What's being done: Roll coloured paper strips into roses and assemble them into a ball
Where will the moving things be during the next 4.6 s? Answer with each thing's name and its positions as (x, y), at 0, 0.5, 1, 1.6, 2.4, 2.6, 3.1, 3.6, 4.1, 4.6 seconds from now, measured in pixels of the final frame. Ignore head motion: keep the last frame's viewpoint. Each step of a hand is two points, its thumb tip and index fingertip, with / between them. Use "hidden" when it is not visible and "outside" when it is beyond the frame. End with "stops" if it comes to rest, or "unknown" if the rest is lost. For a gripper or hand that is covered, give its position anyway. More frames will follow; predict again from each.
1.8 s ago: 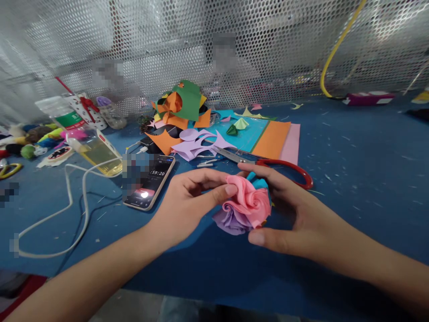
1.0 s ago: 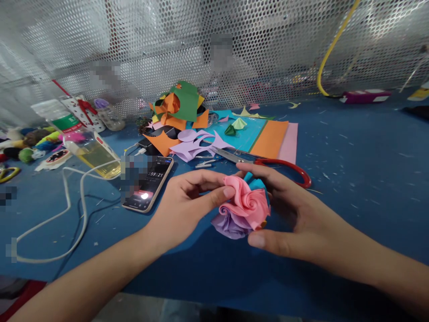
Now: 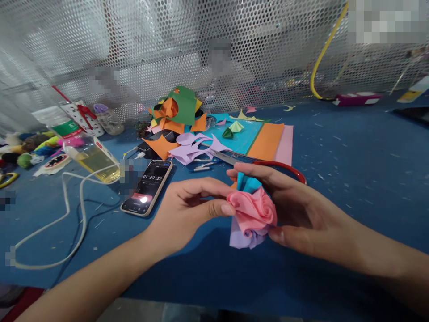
multicoloured paper rose ball: (252, 211) (256, 214) (257, 221) (254, 218) (260, 222) (265, 220) (268, 222) (266, 222) (261, 220) (254, 239)
left hand: (239, 203)/(240, 198) (242, 215)/(246, 199) (241, 217)/(250, 205) (233, 222)/(248, 210) (237, 219)/(256, 204) (238, 220)/(263, 208) (256, 254)/(274, 213) (245, 234)/(275, 209) (233, 221)/(266, 215) (255, 236)/(268, 214)
right hand: (262, 228)/(238, 168) (266, 230)/(238, 169) (268, 239)/(235, 174) (267, 240)/(242, 175) (264, 213)/(247, 172) (268, 215)/(256, 174) (270, 210)/(263, 185) (265, 204)/(259, 188) (270, 211)/(266, 220) (262, 216)/(261, 228)

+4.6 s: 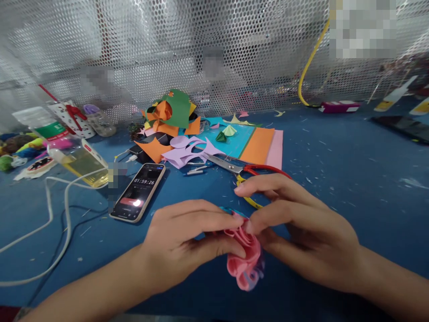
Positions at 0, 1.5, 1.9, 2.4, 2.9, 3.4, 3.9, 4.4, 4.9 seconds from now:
multicoloured paper rose ball: (244, 247) (239, 236) (240, 236) (238, 235) (239, 236) (234, 231) (231, 223) stops
left hand: (245, 244)/(257, 222) (231, 232)/(245, 221) (235, 234)/(248, 212) (237, 240)/(248, 223) (238, 238)/(239, 227) (236, 235)/(237, 225) (231, 232)/(235, 228) (228, 231)/(234, 226) (230, 234)/(228, 231)
right hand: (253, 223)/(251, 236) (253, 245)/(245, 237) (252, 242)/(244, 231) (249, 235)/(248, 232) (248, 236)/(245, 235) (252, 243)/(242, 253) (246, 246)/(237, 250) (244, 244)/(240, 248) (241, 230)/(240, 239)

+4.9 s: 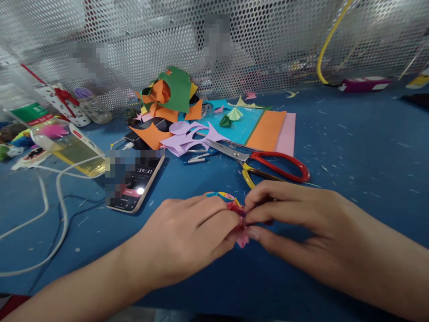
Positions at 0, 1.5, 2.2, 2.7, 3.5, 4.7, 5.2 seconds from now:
multicoloured paper rose ball: (236, 217) (238, 210) (247, 198) (247, 197) (249, 187) (242, 189) (242, 193)
left hand: (235, 230)/(232, 227) (226, 213)/(230, 224) (226, 219)/(239, 209) (224, 207)/(229, 206) (227, 212)/(226, 192) (225, 211)/(214, 180) (214, 203)/(216, 179)
right hand: (248, 226)/(247, 235) (254, 179)/(236, 162) (255, 186)/(231, 165) (247, 203)/(241, 164) (247, 210)/(262, 159) (233, 221)/(258, 162) (233, 220)/(250, 169)

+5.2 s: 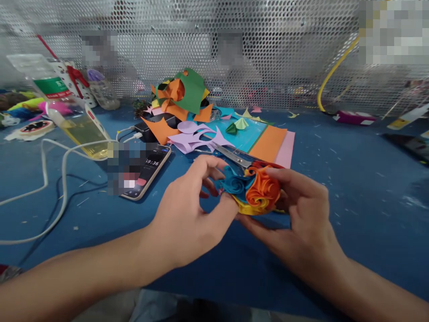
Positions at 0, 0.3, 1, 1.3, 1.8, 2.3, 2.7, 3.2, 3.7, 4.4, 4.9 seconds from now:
multicoloured paper rose ball: (251, 190) (256, 185) (256, 183) (262, 181) (258, 180) (255, 180) (257, 181) (254, 183) (251, 200) (250, 228) (250, 219)
left hand: (226, 195)/(229, 174) (243, 192)/(236, 178) (242, 198)/(237, 176) (235, 195)/(236, 194) (231, 190)/(241, 193) (237, 192)/(244, 196) (238, 198)/(242, 201) (230, 208)/(241, 195) (220, 206)/(232, 201) (225, 228)/(225, 228) (238, 226)/(231, 227)
right hand: (237, 214)/(261, 170) (239, 210)/(269, 163) (250, 212)/(273, 162) (253, 211)/(277, 159) (269, 184)/(252, 162) (261, 199)/(254, 163) (248, 207)/(267, 168) (253, 206)/(268, 168) (252, 215)/(251, 175) (248, 236)/(235, 189) (245, 236)/(237, 186)

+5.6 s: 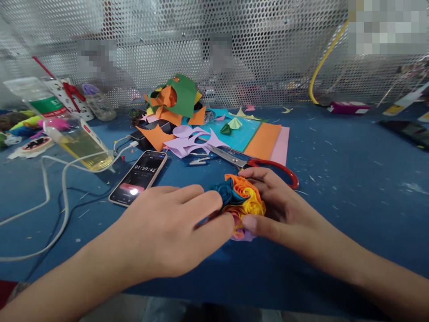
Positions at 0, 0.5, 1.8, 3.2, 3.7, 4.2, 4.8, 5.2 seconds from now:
multicoloured paper rose ball: (240, 206) (241, 206) (245, 208) (260, 200) (255, 206) (250, 207) (265, 181) (252, 190)
left hand: (223, 217)/(216, 219) (230, 223)/(221, 224) (231, 220)/(235, 221) (226, 201)/(234, 208) (226, 208)/(216, 219) (230, 208)/(201, 215) (238, 206)/(233, 221) (198, 162)/(201, 178)
right hand: (238, 215)/(238, 179) (238, 219)/(237, 180) (239, 224)/(238, 179) (245, 240)/(266, 192) (236, 231)/(263, 202) (254, 219)/(244, 226) (248, 208)/(276, 175) (264, 215)/(264, 174)

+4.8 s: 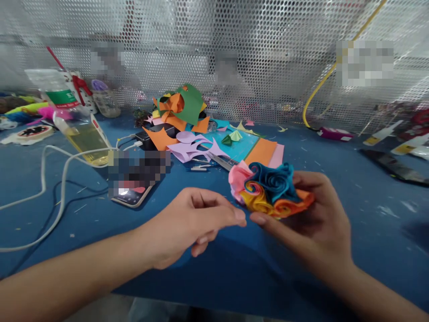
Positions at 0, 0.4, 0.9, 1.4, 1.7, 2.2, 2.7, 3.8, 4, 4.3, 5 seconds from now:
multicoloured paper rose ball: (268, 190) (257, 197) (251, 193) (250, 193) (251, 193) (245, 197) (238, 197) (231, 195) (234, 195) (238, 196) (236, 192)
left hand: (244, 210)/(239, 224) (209, 167)/(210, 182) (223, 176)/(230, 187) (228, 182)/(236, 189) (232, 184)/(234, 192) (245, 204)/(240, 193) (248, 215)/(232, 195) (243, 220)/(232, 194) (244, 222)/(233, 194) (249, 227)/(236, 191) (247, 211)/(234, 187)
right hand: (251, 214)/(278, 186) (267, 219)/(268, 183) (275, 202)/(258, 176) (275, 196)/(255, 177) (275, 201)/(256, 178) (252, 219)/(256, 186) (250, 219)/(250, 208) (250, 223)/(237, 214) (250, 219)/(248, 215) (254, 219)/(253, 215) (262, 204)/(263, 167)

